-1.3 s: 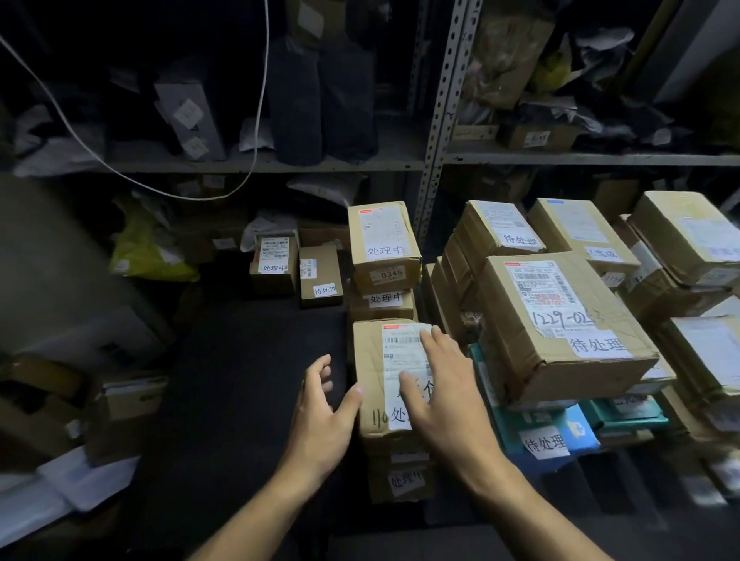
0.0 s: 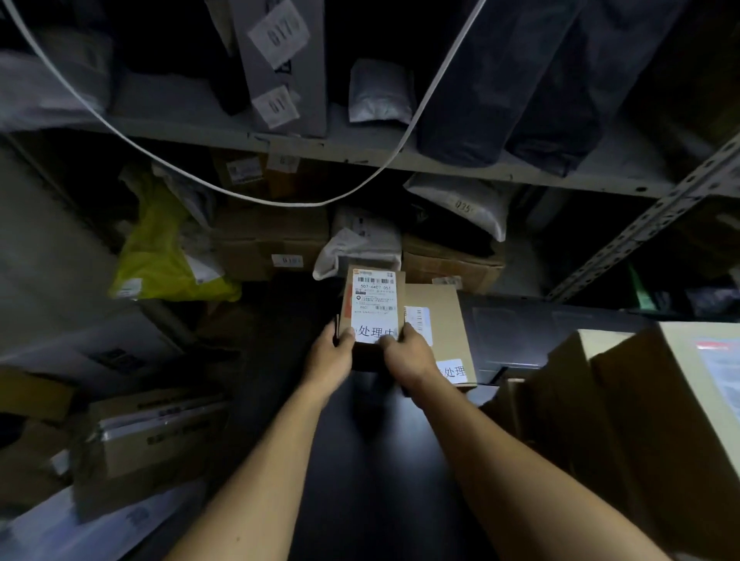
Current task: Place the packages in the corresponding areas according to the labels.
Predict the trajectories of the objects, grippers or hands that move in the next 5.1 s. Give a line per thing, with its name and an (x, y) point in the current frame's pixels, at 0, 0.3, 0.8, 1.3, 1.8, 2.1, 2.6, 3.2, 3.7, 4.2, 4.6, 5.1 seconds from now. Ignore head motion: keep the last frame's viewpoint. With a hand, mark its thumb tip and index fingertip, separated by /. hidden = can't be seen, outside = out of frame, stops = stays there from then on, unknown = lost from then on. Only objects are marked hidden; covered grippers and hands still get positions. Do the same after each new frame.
small cardboard box with orange stripe and large shipping label (处理中): (372, 312) (368, 336) outside hidden hidden outside hidden outside stops
flat cardboard box with small barcode sticker (待处理): (437, 333) (437, 333) (437, 333) (437, 333) (437, 333) (437, 333) (437, 333) (437, 333) (437, 333) (434, 335) (418, 363) (402, 389)
left hand: (349, 329)/(345, 316) (343, 358)/(333, 343) outside unknown
right hand: (384, 337)/(388, 331) (390, 361)/(394, 352) outside unknown

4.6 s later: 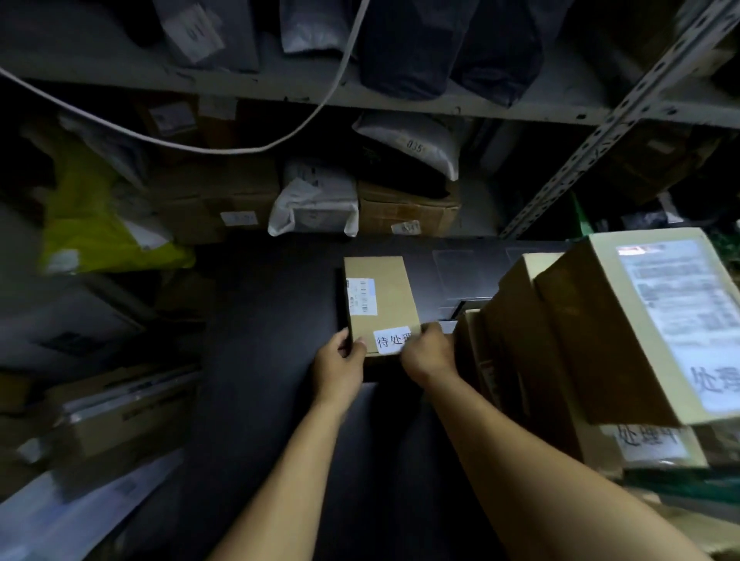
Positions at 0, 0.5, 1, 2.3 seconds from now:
flat cardboard box with small barcode sticker (待处理): (382, 307) (368, 332) outside outside
left hand: (361, 342)/(353, 327) (323, 414)/(298, 372) unknown
right hand: (416, 334)/(421, 331) (424, 384)/(428, 378) outside outside

